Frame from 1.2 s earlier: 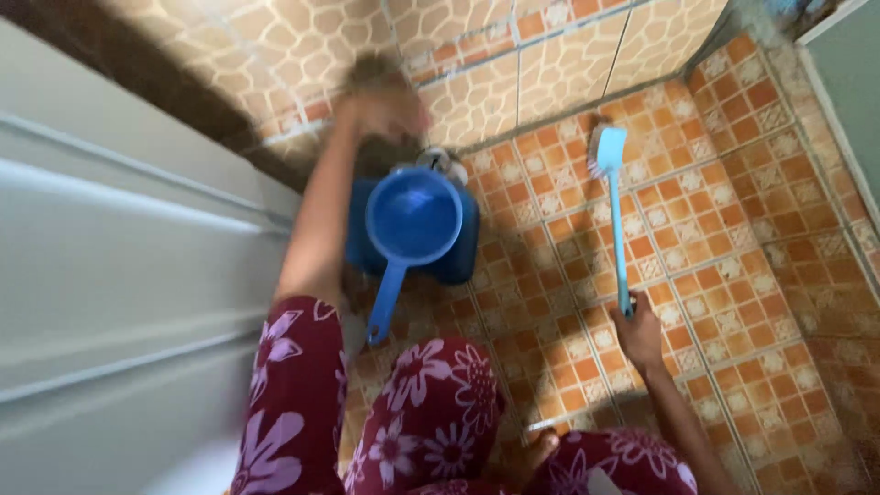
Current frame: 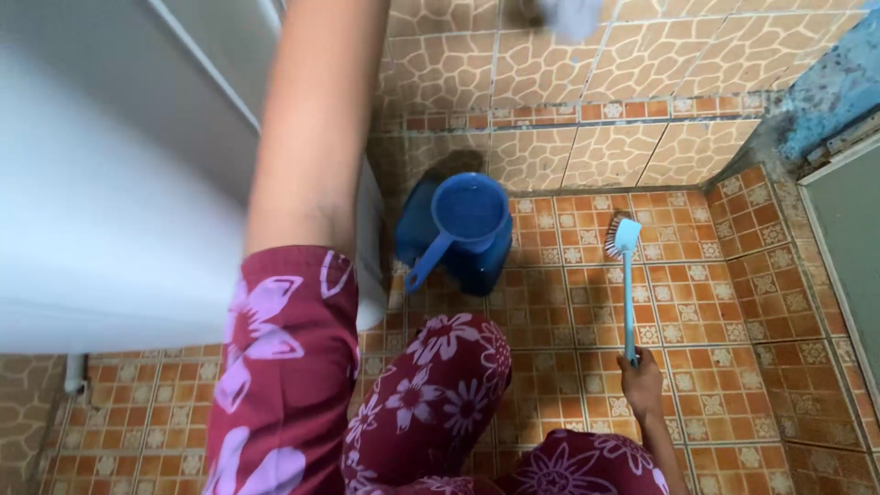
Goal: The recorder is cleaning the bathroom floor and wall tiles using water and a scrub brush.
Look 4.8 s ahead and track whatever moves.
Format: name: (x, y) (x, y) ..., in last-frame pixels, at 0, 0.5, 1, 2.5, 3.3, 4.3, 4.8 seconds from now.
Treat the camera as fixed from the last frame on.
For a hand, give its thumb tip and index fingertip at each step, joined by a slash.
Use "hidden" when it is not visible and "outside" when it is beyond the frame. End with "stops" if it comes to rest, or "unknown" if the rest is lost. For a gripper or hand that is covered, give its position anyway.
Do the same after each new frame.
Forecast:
blue plastic water dipper: (467, 214) (467, 214) (467, 214) (509, 153) (573, 173) (568, 211) (577, 214)
light blue long-handled scrub brush: (628, 285) (625, 283) (625, 284) (579, 242) (559, 291) stops
right hand: (619, 352)/(632, 347) (615, 341)/(628, 336) (613, 345)/(626, 338) (564, 279)/(564, 290) (577, 329)/(572, 331) (578, 249)/(575, 243) (581, 242)/(569, 241)

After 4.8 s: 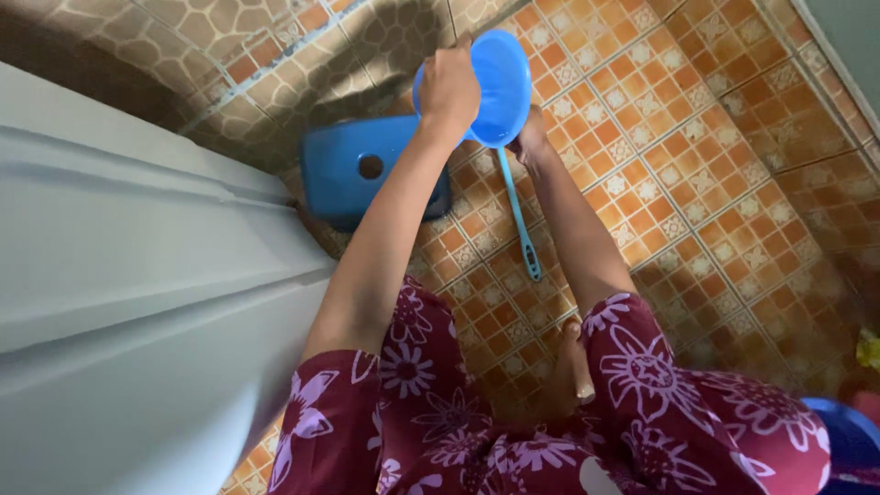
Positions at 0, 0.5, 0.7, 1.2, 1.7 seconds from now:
blue plastic water dipper: (492, 89) (492, 93) (490, 98) (481, 93) (437, 68)
light blue long-handled scrub brush: (514, 201) (514, 201) (514, 201) (514, 182) (583, 194)
left hand: (456, 69)/(465, 33) (457, 72)/(469, 32) (458, 72)/(471, 32) (443, 78)/(451, 43) (395, 71)/(396, 32)
right hand: (507, 102)/(494, 108) (519, 113)/(515, 125) (509, 124)/(499, 137) (510, 209)/(533, 194) (591, 204)/(608, 211)

